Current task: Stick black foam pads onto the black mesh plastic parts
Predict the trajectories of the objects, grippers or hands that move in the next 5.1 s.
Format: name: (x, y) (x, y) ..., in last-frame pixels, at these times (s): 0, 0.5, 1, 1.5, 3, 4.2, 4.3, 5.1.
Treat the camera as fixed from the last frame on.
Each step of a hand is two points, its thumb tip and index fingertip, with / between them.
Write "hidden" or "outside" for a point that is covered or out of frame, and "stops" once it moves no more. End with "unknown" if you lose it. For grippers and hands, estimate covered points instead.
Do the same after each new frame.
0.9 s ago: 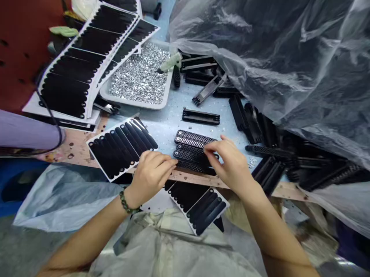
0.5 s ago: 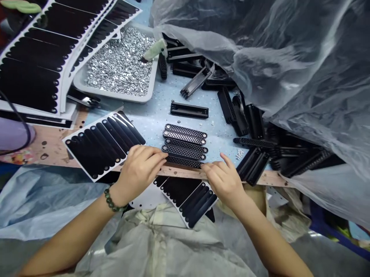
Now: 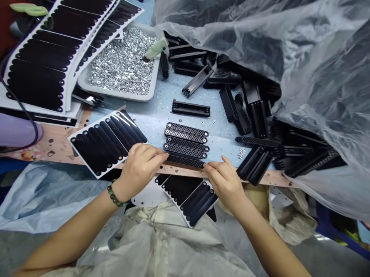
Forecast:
white backing sheet of black pads: (188, 199) (188, 199) (188, 199) (193, 203) (191, 208) (174, 199) stops
black mesh plastic part: (186, 161) (184, 160) (185, 155) (184, 157) (184, 157) (177, 157) (181, 157) (181, 157)
black foam pad: hidden hidden hidden hidden (199, 191) (168, 157) (176, 155) (178, 154)
left hand: (162, 159)/(166, 158) (161, 159)/(164, 158) (161, 166)/(168, 156) (179, 206)/(190, 200) (185, 202)/(190, 190) (164, 159)/(165, 155) (164, 159)/(165, 155) (165, 158)/(171, 155)
right hand: (208, 170)/(203, 168) (206, 170)/(201, 166) (205, 162)/(205, 157) (210, 197)/(214, 194) (200, 191)/(191, 185) (170, 163)/(172, 155) (180, 160)/(183, 151) (192, 157)/(192, 158)

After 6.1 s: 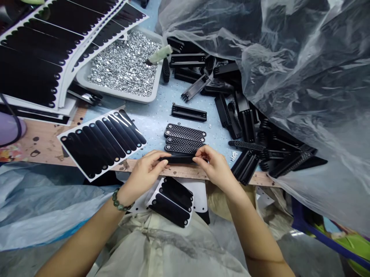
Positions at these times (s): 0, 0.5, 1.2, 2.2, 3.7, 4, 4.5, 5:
white backing sheet of black pads: (172, 202) (172, 202) (172, 202) (176, 207) (177, 188) stops
black foam pad: hidden hidden hidden (174, 189) (181, 148) stops
left hand: (168, 161)/(172, 157) (168, 161)/(172, 158) (160, 182)/(159, 172) (171, 195)/(168, 201) (170, 145)/(174, 144) (171, 146)/(174, 146) stops
right hand: (196, 158)/(197, 158) (195, 158)/(196, 158) (190, 159)/(199, 154) (179, 193)/(170, 184) (195, 149)/(194, 149) (195, 149)/(194, 151) (195, 149)/(195, 151) (193, 152)/(198, 151)

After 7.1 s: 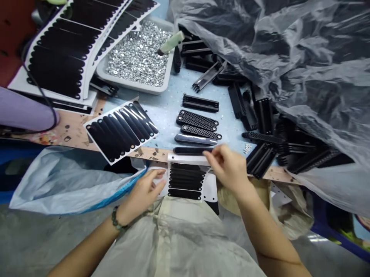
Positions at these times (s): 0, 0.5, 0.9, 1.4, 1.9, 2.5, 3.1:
white backing sheet of black pads: (187, 178) (188, 168) (184, 168) (190, 180) (178, 180) stops
black mesh plastic part: (201, 132) (201, 132) (201, 132) (201, 132) (201, 132) (191, 130) (198, 134)
black foam pad: hidden hidden hidden (219, 175) (190, 128) (189, 127) (198, 132)
left hand: (165, 180)/(166, 173) (175, 181)/(183, 181) (180, 181)/(183, 177) (180, 179)/(184, 174) (177, 127)/(181, 122) (189, 124)/(188, 124) (188, 128)/(191, 126)
right hand: (204, 153)/(211, 157) (187, 183)/(181, 173) (189, 177)/(184, 168) (227, 171)/(220, 168) (199, 130)/(196, 128) (193, 128)/(191, 126) (213, 131)/(212, 132)

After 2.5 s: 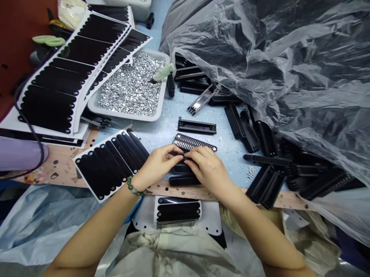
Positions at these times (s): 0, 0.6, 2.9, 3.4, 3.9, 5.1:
black mesh plastic part: (188, 158) (196, 163) hidden (195, 161) stops
black foam pad: (185, 155) (196, 161) hidden (195, 160) stops
black foam pad: hidden hidden hidden (197, 148) (178, 145) (189, 146)
left hand: (184, 157)/(184, 155) (184, 160)/(187, 156) (65, 268)/(95, 233) (171, 148)/(172, 139) (174, 149)/(179, 141) (178, 150)/(182, 147)
right hand: (189, 161)/(187, 157) (211, 162)/(210, 163) unknown

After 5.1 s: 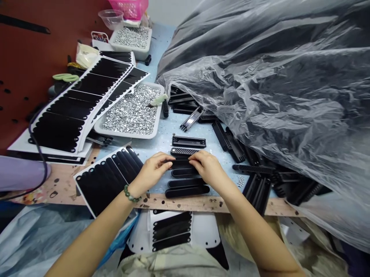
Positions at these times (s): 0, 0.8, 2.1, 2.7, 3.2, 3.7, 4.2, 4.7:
white backing sheet of black pads: (172, 230) (172, 230) (179, 232) (171, 228) stops
black foam pad: hidden hidden (192, 234) (177, 150) (175, 147) (184, 150) (186, 152) (192, 151)
left hand: (172, 162)/(176, 160) (171, 164)/(170, 156) (166, 244)/(169, 239) (168, 152)/(172, 145) (176, 150)/(176, 147) (177, 150)/(177, 150) (177, 153)/(177, 152) (189, 169)/(183, 142)
right hand: (191, 161)/(189, 161) (216, 177)/(215, 164) (199, 229)/(193, 228) (181, 151)/(180, 149) (177, 150)/(177, 148) (196, 150)/(192, 151) (197, 151)/(194, 154) (223, 148)/(218, 146)

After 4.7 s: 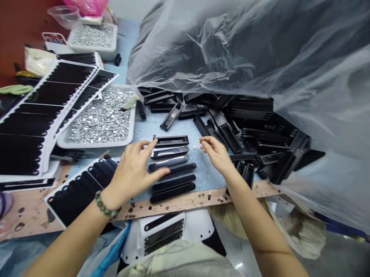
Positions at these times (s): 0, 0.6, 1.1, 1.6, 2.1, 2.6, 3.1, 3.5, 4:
white backing sheet of black pads: (164, 232) (164, 232) (164, 232) (164, 232) (164, 232) (159, 239) (162, 243) (151, 246) (151, 246)
black mesh plastic part: (173, 193) (181, 185) (184, 181) (190, 179) (168, 194) (172, 192) (172, 192) (172, 192) (169, 192)
black mesh plastic part: (173, 183) (181, 176) (182, 172) (191, 169) (168, 184) (174, 179) stops
black mesh plastic part: (178, 170) (183, 168) (185, 164) (187, 166) (162, 177) (168, 175) stops
black mesh plastic part: (169, 162) (181, 161) (183, 159) (183, 161) (164, 170) (172, 168) stops
black mesh plastic part: (170, 152) (181, 155) (183, 154) (184, 150) (162, 164) (168, 162) stops
black foam pad: (173, 192) (181, 184) (184, 180) hidden hidden hidden hidden hidden hidden
black foam pad: (173, 182) (181, 176) (183, 172) hidden hidden hidden hidden hidden hidden
black foam pad: (178, 169) (183, 168) (185, 164) hidden hidden hidden hidden hidden hidden
black foam pad: (169, 162) (181, 160) (183, 159) hidden hidden hidden hidden hidden hidden
black foam pad: (170, 152) (182, 154) (184, 154) hidden hidden hidden hidden hidden hidden
black foam pad: hidden hidden hidden hidden hidden hidden (177, 212) (154, 198) (161, 195)
left hand: (168, 170)/(160, 144) (182, 188)/(179, 154) (182, 185)/(181, 151) (198, 188)/(179, 150) (125, 234)/(127, 199) (149, 252)/(150, 246) (146, 251)/(145, 248) (147, 204)/(150, 191) (155, 199)/(154, 194)
right hand: (202, 143)/(199, 142) (194, 163)/(194, 165) (210, 163)/(204, 155) (185, 212)/(190, 153) (183, 197)/(159, 167) (162, 249)/(152, 244) (176, 216)/(168, 205) (160, 201)/(155, 197) (164, 203)/(168, 192)

